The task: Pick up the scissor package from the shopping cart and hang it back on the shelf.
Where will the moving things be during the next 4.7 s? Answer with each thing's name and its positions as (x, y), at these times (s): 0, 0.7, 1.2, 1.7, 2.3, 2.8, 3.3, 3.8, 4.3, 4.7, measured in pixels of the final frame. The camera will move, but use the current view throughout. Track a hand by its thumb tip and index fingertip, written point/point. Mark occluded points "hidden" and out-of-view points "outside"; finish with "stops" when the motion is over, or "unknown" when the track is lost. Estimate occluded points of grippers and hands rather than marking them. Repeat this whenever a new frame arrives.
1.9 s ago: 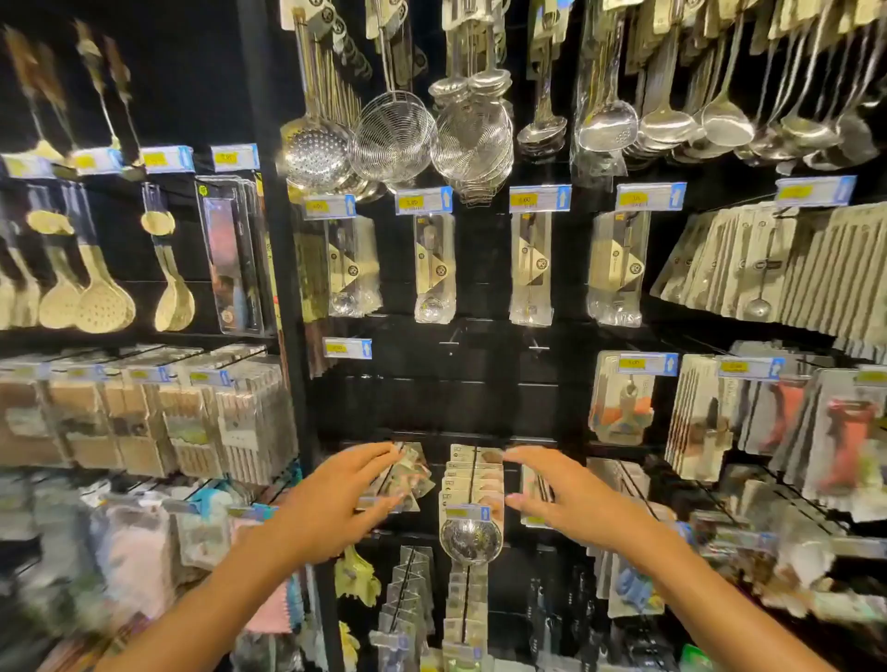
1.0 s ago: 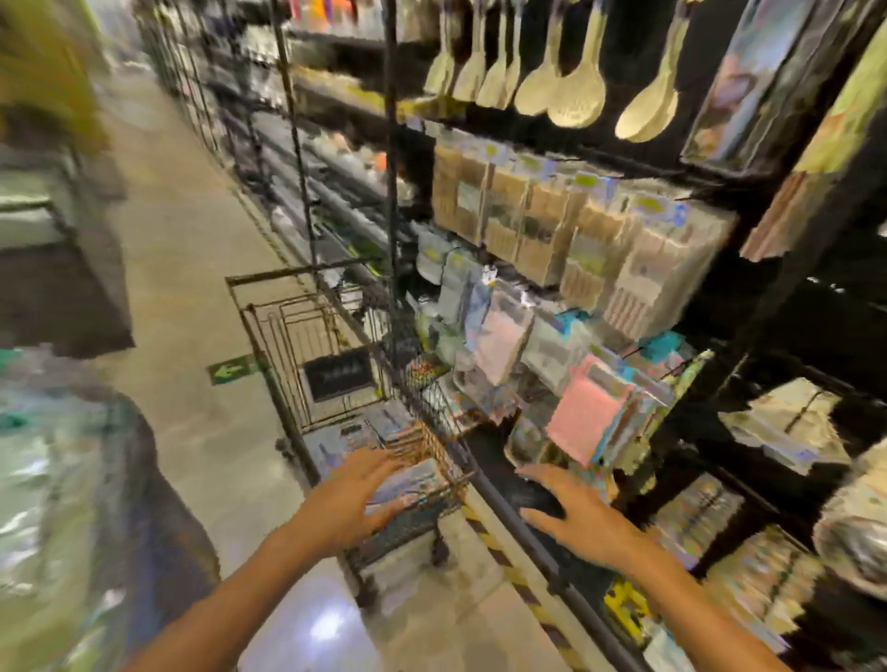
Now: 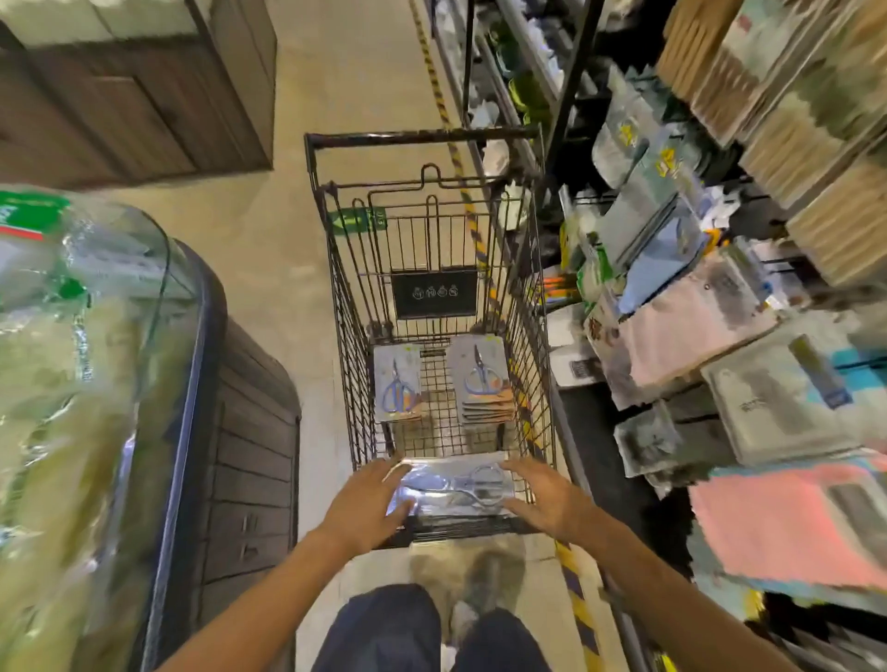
blue kitchen scissors package: (455, 486) (455, 486) (442, 479) (459, 421) (417, 426) (399, 436) (397, 431) (396, 375) (494, 411) outside
blue kitchen scissors package: hidden hidden hidden (464, 439) (464, 439) (464, 439) (462, 448) (504, 365) (734, 524) outside
left hand: (415, 505)/(407, 476) (415, 488)/(406, 482) (420, 496)/(408, 477) (442, 455)/(426, 428) (423, 440)/(385, 405) (407, 451)/(370, 414) (403, 448)/(368, 409) (404, 382)/(351, 339) (487, 440)/(452, 335) outside/(813, 612)
right hand: (496, 499)/(500, 470) (477, 484)/(477, 459) (463, 489)/(464, 475) (479, 446)/(480, 406) (468, 470)/(464, 422) (474, 505)/(462, 453) (481, 487)/(467, 456) (518, 419)/(532, 377) (646, 544)/(720, 456) outside

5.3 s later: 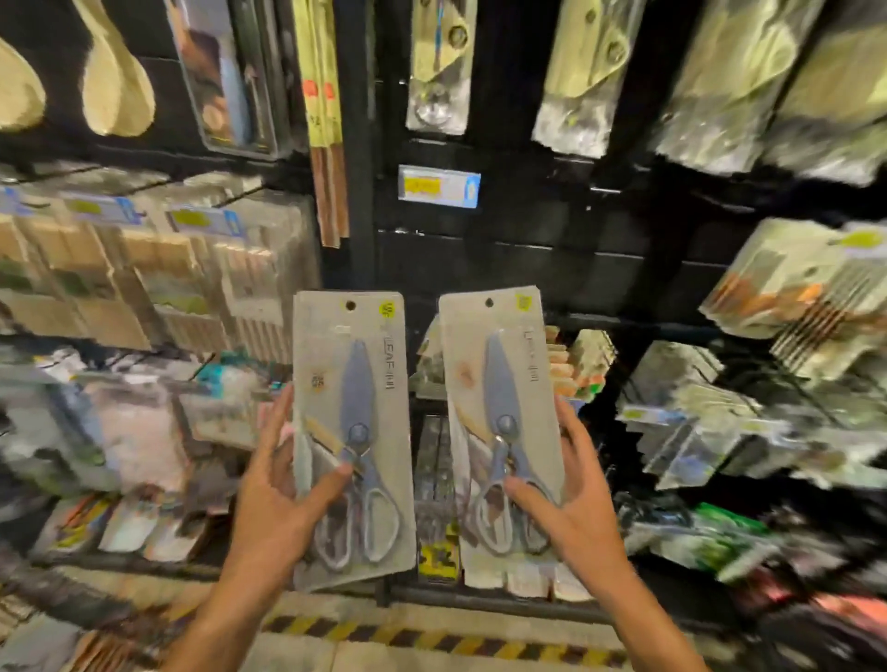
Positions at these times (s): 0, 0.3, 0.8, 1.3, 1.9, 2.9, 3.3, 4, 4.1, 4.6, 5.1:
blue kitchen scissors package: (353, 436) (487, 418) (651, 346) (646, 309) (628, 280) (640, 236) (638, 241) (660, 301) (674, 308) (708, 315) (696, 306)
blue kitchen scissors package: (503, 436) (696, 446) (834, 355) (781, 305) hidden (664, 256) (744, 194) stops
left hand: (349, 467)/(294, 385) (481, 442)/(433, 353) (633, 375)/(601, 293) (633, 339)/(600, 263) (615, 315)/(587, 241) (630, 270)/(603, 198) (626, 280)/(599, 207) (639, 341)/(611, 272) (654, 347)/(627, 278) (691, 347)/(663, 275) (680, 335)/(651, 271)
right hand: (507, 475)/(552, 398) (664, 496)/(726, 418) (765, 407)/(817, 346) (727, 361)/(767, 305) unknown

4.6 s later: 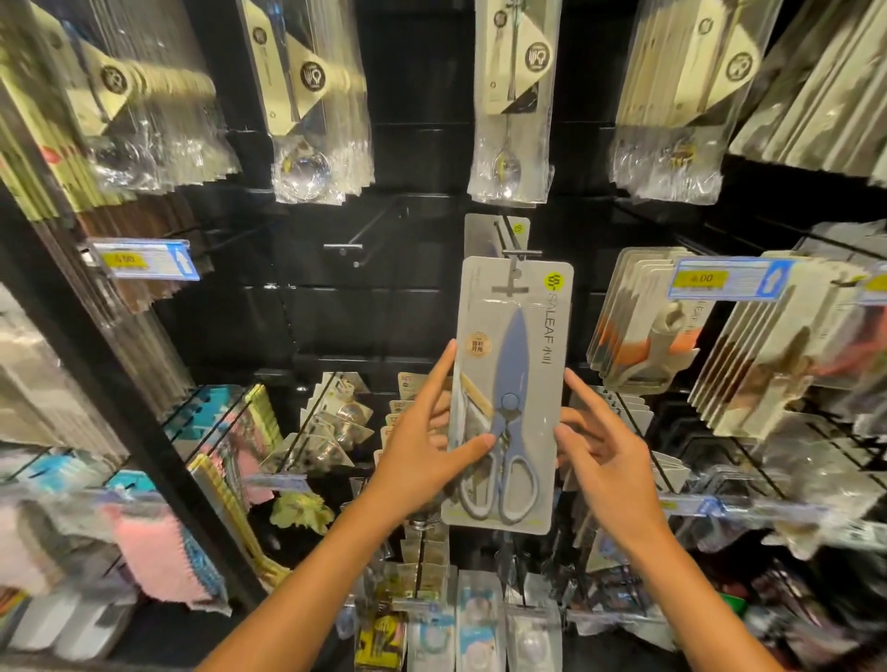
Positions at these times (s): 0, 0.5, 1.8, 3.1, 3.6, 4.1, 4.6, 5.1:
blue kitchen scissors package: (507, 395) (504, 378) (495, 283) stops
left hand: (494, 438)/(454, 343) (494, 417)/(457, 334) (457, 359)/(445, 310) outside outside outside outside outside
right hand: (561, 428)/(570, 373) (547, 421)/(555, 365) (501, 370)/(507, 334) outside outside outside outside outside

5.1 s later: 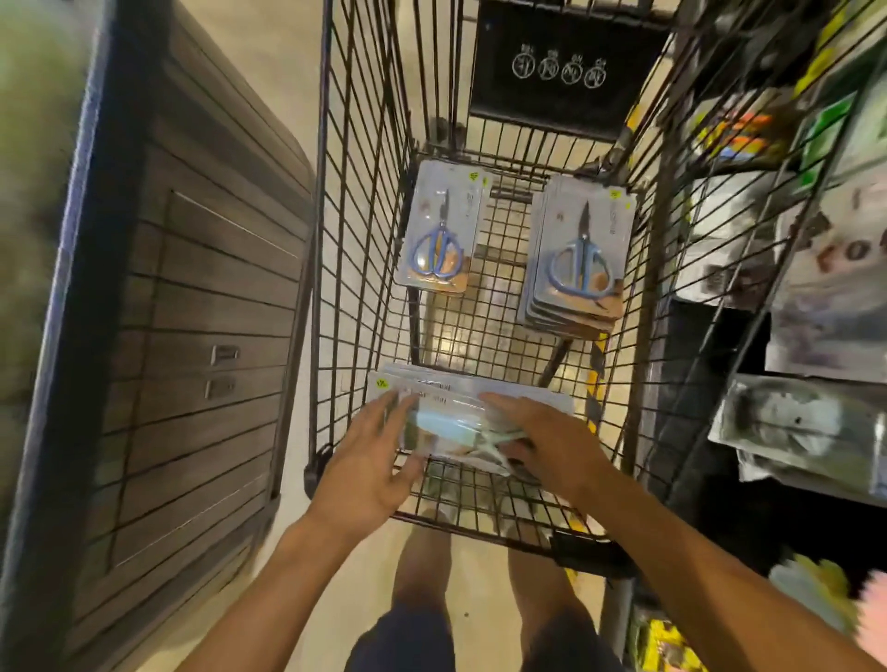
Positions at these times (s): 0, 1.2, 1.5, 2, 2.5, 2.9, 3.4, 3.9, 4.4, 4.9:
mint kitchen scissors package: (464, 424) (399, 380) (401, 382) (391, 356) hidden hidden hidden hidden hidden hidden
mint kitchen scissors package: hidden (481, 420) (482, 424) (597, 395) hidden hidden hidden hidden hidden hidden
left hand: (427, 448)/(415, 398) (403, 424)/(345, 337) (405, 430)/(350, 340) (387, 420)/(300, 268) unknown
right hand: (503, 437)/(483, 389) (493, 470)/(505, 390) (494, 449)/(505, 397) (595, 458)/(645, 357) unknown

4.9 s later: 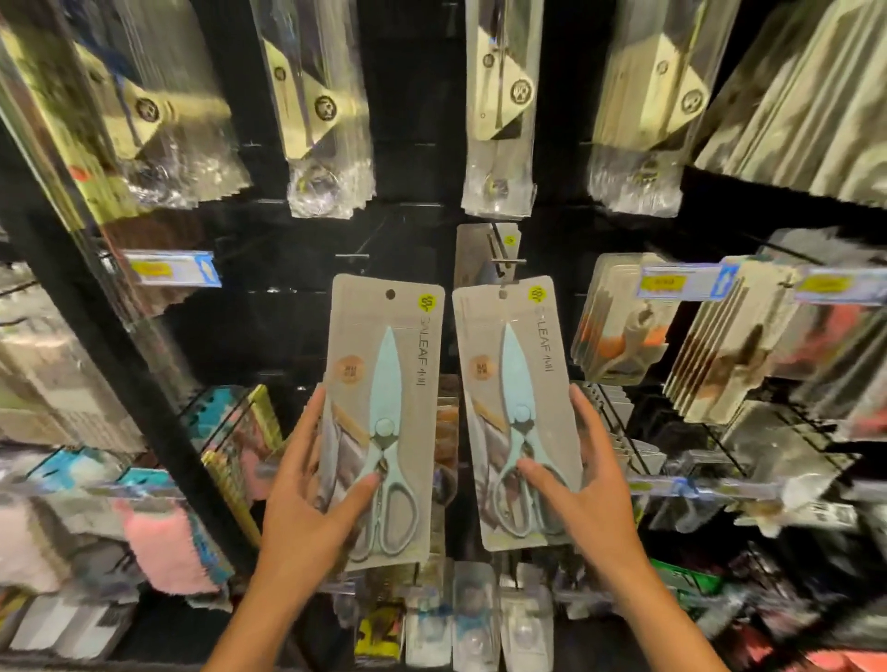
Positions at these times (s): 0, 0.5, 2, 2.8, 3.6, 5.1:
mint kitchen scissors package: (381, 420) (374, 387) (390, 362) (489, 389) (498, 351) (490, 302)
mint kitchen scissors package: (518, 413) (484, 383) (437, 273) (437, 273) (437, 273) hidden
left hand: (378, 474)/(324, 388) (374, 438)/(322, 354) (388, 409)/(335, 337) (482, 437)/(446, 336) (496, 388)/(462, 317) (261, 615)/(248, 556)
right hand: (524, 463)/(571, 390) (504, 431)/(551, 367) (441, 391)/(457, 333) (525, 411)/(551, 343) (506, 374)/(535, 317) (354, 539)/(328, 506)

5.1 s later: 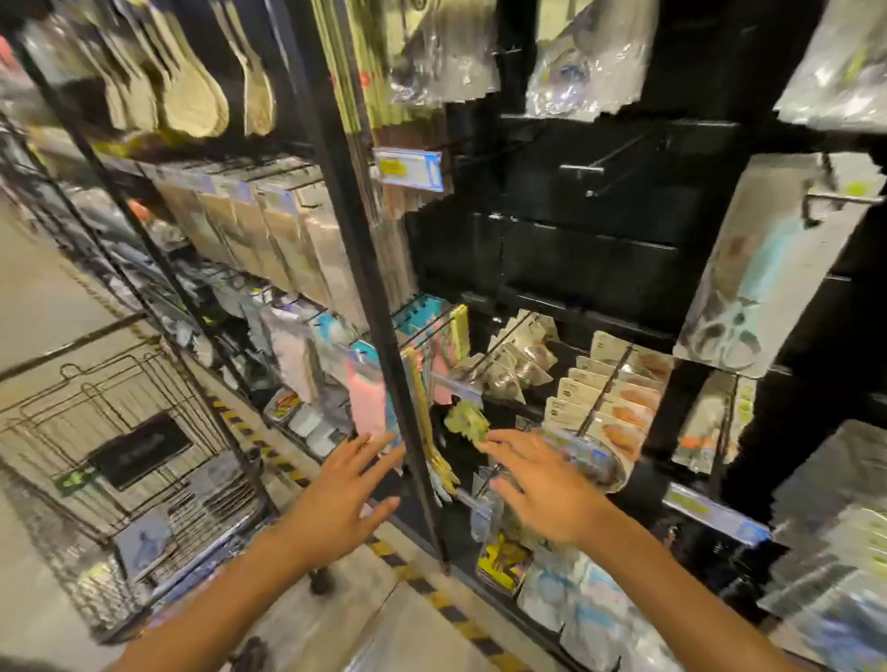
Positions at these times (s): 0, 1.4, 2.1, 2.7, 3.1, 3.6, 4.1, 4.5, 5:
blue kitchen scissors package: hidden (211, 568) (211, 568) (198, 574) (167, 510) (135, 538) (117, 563) (102, 544) (48, 455)
mint kitchen scissors package: hidden hidden hidden hidden (129, 491) (129, 491) (129, 491) (127, 490) (59, 371)
left hand: (402, 493)/(408, 442) (110, 542)/(113, 561) (170, 568)/(149, 571) (171, 576)/(156, 578) (152, 527)/(127, 528) (142, 533)/(91, 539) (127, 556)/(72, 561) (107, 539)/(52, 538) (47, 459)/outside
right hand: (496, 474)/(482, 433) (195, 497)/(188, 489) (226, 547)/(223, 539) (217, 549)/(205, 553) (179, 510)/(170, 483) (195, 527)/(187, 505) (225, 570)/(209, 550) (197, 527)/(185, 517) (156, 427)/(167, 383)

